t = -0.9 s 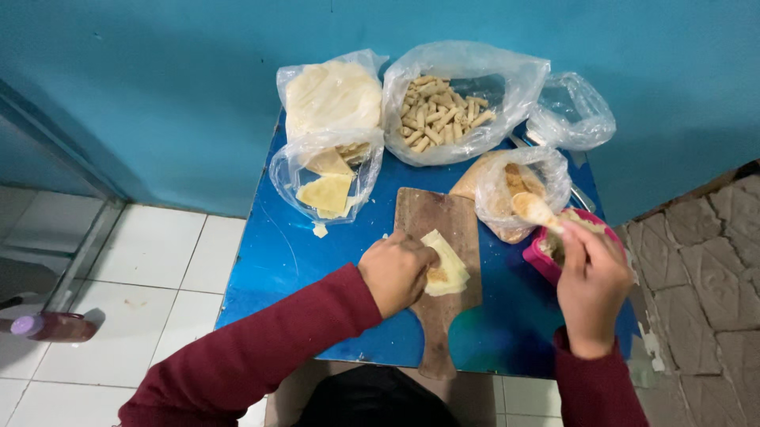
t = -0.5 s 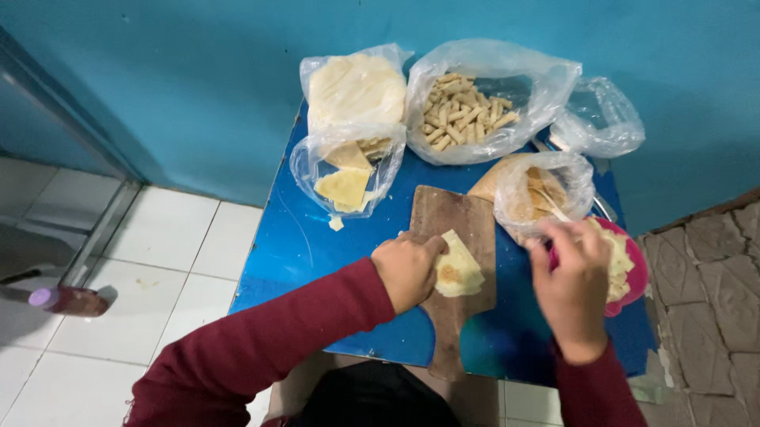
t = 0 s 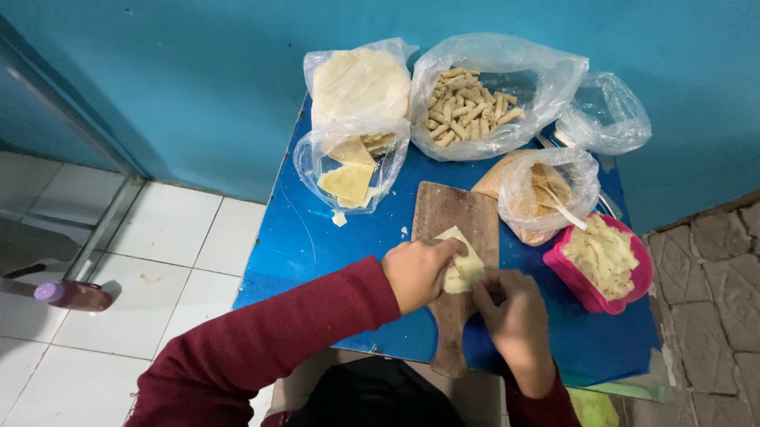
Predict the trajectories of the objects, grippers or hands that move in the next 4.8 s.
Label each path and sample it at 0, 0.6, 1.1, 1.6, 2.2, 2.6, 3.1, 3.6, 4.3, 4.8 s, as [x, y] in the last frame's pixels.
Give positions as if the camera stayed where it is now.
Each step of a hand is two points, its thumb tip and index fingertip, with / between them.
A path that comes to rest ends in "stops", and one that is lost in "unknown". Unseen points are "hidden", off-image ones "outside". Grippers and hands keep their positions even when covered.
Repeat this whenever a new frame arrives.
pale yellow pastry wrapper with brown filling: [462, 262] [459, 262] [459, 260] [459, 259] [461, 255] [462, 255] [458, 252] [458, 248] [459, 250] [461, 244]
left hand: [449, 265]/[463, 252] [444, 265]/[455, 256] [441, 275]/[454, 268] [442, 280]/[447, 272] [450, 263]/[448, 261] [452, 267]/[452, 263] [450, 261]/[445, 250] [447, 268]/[450, 259] [451, 261]/[453, 254] [450, 251]/[451, 247]
right hand: [476, 286]/[486, 281] [476, 275]/[488, 252] [476, 278]/[486, 249] [470, 283]/[468, 273] [466, 290]/[465, 276] [471, 281]/[478, 262] [462, 264]/[471, 256] [461, 272]/[458, 263] [461, 268]/[467, 260] [467, 259]/[469, 252]

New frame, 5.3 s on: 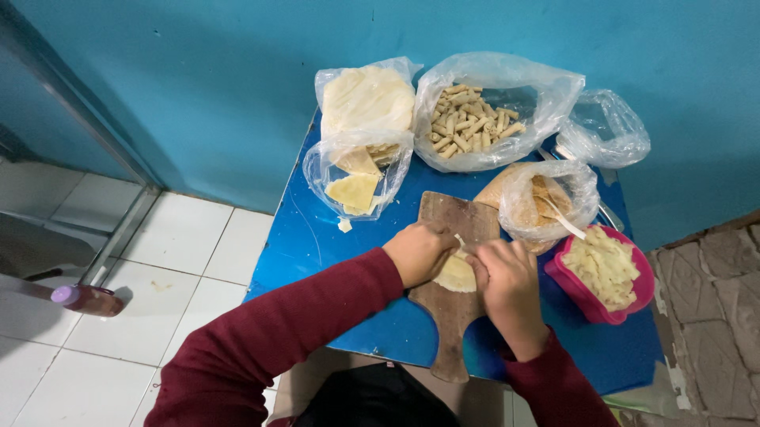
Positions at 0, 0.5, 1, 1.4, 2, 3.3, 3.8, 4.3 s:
pale yellow pastry wrapper with brown filling: [462, 244] [480, 235] hidden hidden hidden hidden hidden hidden
left hand: [451, 252]/[458, 243] [446, 256]/[453, 228] [487, 213]/[474, 211] [478, 204]/[479, 172] [436, 244]/[434, 228] [439, 260]/[438, 243] stops
right hand: [468, 258]/[468, 251] [493, 244]/[492, 226] [508, 245]/[512, 225] [520, 270]/[533, 248] [572, 299]/[580, 286] [541, 298]/[536, 276] [482, 282]/[474, 254] [490, 278]/[455, 248]

